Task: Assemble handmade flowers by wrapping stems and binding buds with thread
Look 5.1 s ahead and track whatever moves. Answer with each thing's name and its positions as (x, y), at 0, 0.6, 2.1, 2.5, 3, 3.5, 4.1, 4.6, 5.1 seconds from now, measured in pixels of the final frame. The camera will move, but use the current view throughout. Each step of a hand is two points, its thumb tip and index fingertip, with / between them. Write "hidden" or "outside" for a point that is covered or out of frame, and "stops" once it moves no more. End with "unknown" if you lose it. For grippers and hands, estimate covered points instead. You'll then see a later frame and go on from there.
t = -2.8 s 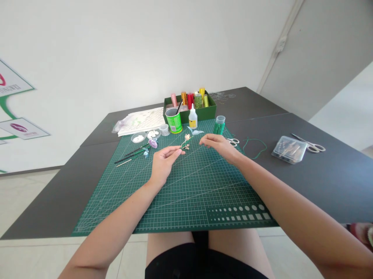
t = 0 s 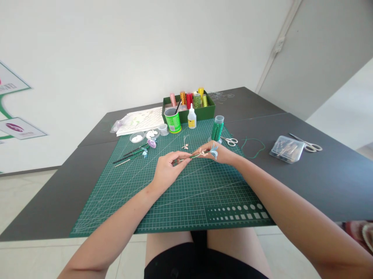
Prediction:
handmade flower with blue petals, pink bud and green stem: (200, 154) (188, 144) (205, 168) (210, 172) (204, 159) (134, 117) (106, 117) (94, 117) (73, 116)
left hand: (190, 160)/(192, 156) (184, 152)/(185, 149) (192, 169)/(194, 170) (197, 172)/(199, 174) (190, 162)/(195, 158) (140, 131)/(138, 128) (116, 129)/(114, 125) (105, 129)/(104, 125) (89, 128)/(85, 125)
right hand: (195, 158)/(193, 159) (194, 148)/(187, 145) (198, 141)/(193, 143) (199, 138)/(195, 139) (202, 137)/(200, 141) (210, 139)/(212, 142) (213, 142)/(214, 145) (216, 143)/(219, 145) (219, 141)/(220, 143)

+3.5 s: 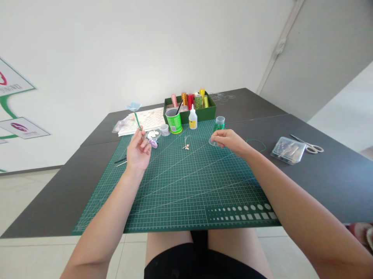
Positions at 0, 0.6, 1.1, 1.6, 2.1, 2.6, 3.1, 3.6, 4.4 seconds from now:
handmade flower with blue petals, pink bud and green stem: (136, 118) (109, 117) (98, 118) (77, 116) (141, 115) (181, 135) (135, 117) (118, 114) (166, 126)
left hand: (142, 131)/(140, 128) (119, 129)/(117, 125) (108, 129)/(107, 125) (92, 128)/(89, 125) (143, 131)/(142, 126) (178, 150)/(180, 145) (140, 130)/(138, 126) (127, 128)/(125, 125) (164, 141)/(165, 136)
right hand: (211, 139)/(212, 143) (213, 142)/(215, 145) (217, 143)/(220, 145) (220, 141)/(221, 144) (227, 133)/(222, 138) (195, 152)/(183, 139) (215, 127)/(215, 133) (219, 131)/(221, 137) (247, 123)/(239, 119)

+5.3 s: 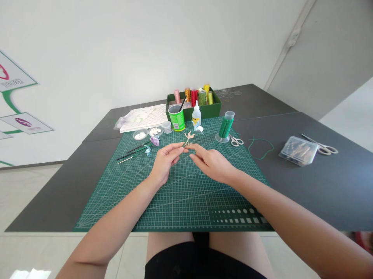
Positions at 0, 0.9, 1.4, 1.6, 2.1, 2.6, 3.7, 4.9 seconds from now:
handmade flower with blue petals, pink bud and green stem: (189, 138) (207, 165) (211, 165) (211, 166) (208, 153) (212, 160) (213, 161) (157, 122)
left hand: (185, 149)/(186, 144) (193, 164)/(195, 165) (195, 164)/(197, 165) (196, 165)/(197, 166) (192, 160)/(195, 154) (197, 164)/(198, 156) (199, 166)/(187, 165) (159, 134)/(156, 132)
right hand: (192, 156)/(185, 149) (201, 144)/(195, 145) (202, 142)/(197, 143) (201, 147)/(197, 148) (199, 153)/(196, 154) (198, 151)/(194, 150) (199, 148)/(194, 147) (225, 129)/(222, 132)

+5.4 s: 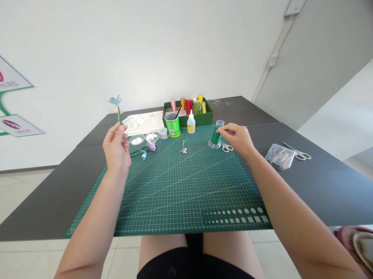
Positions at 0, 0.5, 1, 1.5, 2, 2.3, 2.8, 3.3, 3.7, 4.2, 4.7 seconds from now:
handmade flower with blue petals, pink bud and green stem: (119, 112) (130, 109) (124, 115) (60, 108) (50, 110) (100, 112) (177, 142) (180, 145) (183, 146) stops
green thread spool: (217, 134) (217, 134) (217, 134) (217, 134) (217, 134) (217, 134) (217, 134) (217, 134) (217, 134) (217, 134) (211, 129)
left hand: (125, 125)/(121, 124) (133, 126)/(131, 122) (129, 129)/(125, 126) (77, 122)/(74, 124) (69, 123)/(69, 126) (113, 126)/(109, 127) (172, 152)/(172, 151) (176, 154)/(176, 153) (178, 157)/(178, 154) (180, 157)/(180, 156) (180, 157)/(180, 157)
right hand: (219, 130)/(216, 133) (215, 99)/(215, 102) (283, 30)/(277, 39) (239, 151)/(231, 146) (228, 148)/(226, 144) (237, 150)/(234, 149) (223, 158)/(226, 156) (222, 153)/(221, 151) (229, 156)/(232, 158) (218, 142)/(222, 133) (213, 132)/(218, 122)

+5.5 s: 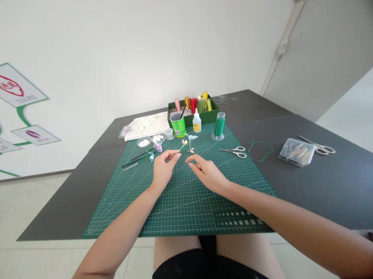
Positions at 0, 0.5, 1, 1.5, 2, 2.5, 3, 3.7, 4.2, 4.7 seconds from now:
handmade flower with blue petals, pink bud and green stem: (184, 144) (202, 163) (210, 174) (211, 182) (208, 208) (111, 123) (101, 119) (191, 147) (188, 146) (205, 169)
left hand: (181, 154)/(180, 152) (193, 170)/(194, 171) (197, 178)/(197, 179) (198, 183)/(203, 183) (194, 204)/(195, 202) (122, 133)/(121, 134) (112, 131)/(111, 131) (189, 159)/(188, 156) (185, 157)/(184, 155) (194, 173)/(195, 175)
right hand: (189, 165)/(185, 166) (198, 155)/(194, 159) (200, 150)/(195, 150) (208, 145)/(213, 152) (278, 103)/(288, 114) (313, 115)/(324, 122) unknown

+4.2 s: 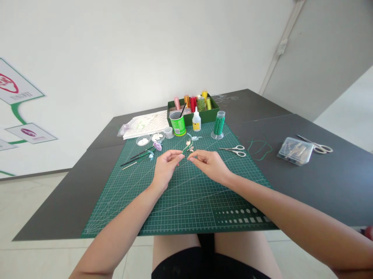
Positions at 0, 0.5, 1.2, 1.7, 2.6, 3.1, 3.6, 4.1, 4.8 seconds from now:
handmade flower with blue petals, pink bud and green stem: (188, 145) (205, 168) (209, 172) (209, 177) (212, 172) (214, 172) (195, 149) (141, 125) (185, 141)
left hand: (185, 155)/(183, 153) (194, 172)/(195, 173) (197, 176)/(196, 178) (197, 176)/(197, 178) (199, 176)/(199, 169) (199, 176)/(196, 172) (185, 159)/(186, 158) (144, 137)/(140, 135) (182, 153)/(180, 151)
right hand: (189, 160)/(189, 163) (204, 147)/(197, 151) (206, 142)/(197, 144) (210, 141)/(201, 145) (199, 149)/(192, 150) (199, 146)/(193, 147) (199, 153)/(194, 153) (252, 117)/(246, 116) (206, 140)/(200, 138)

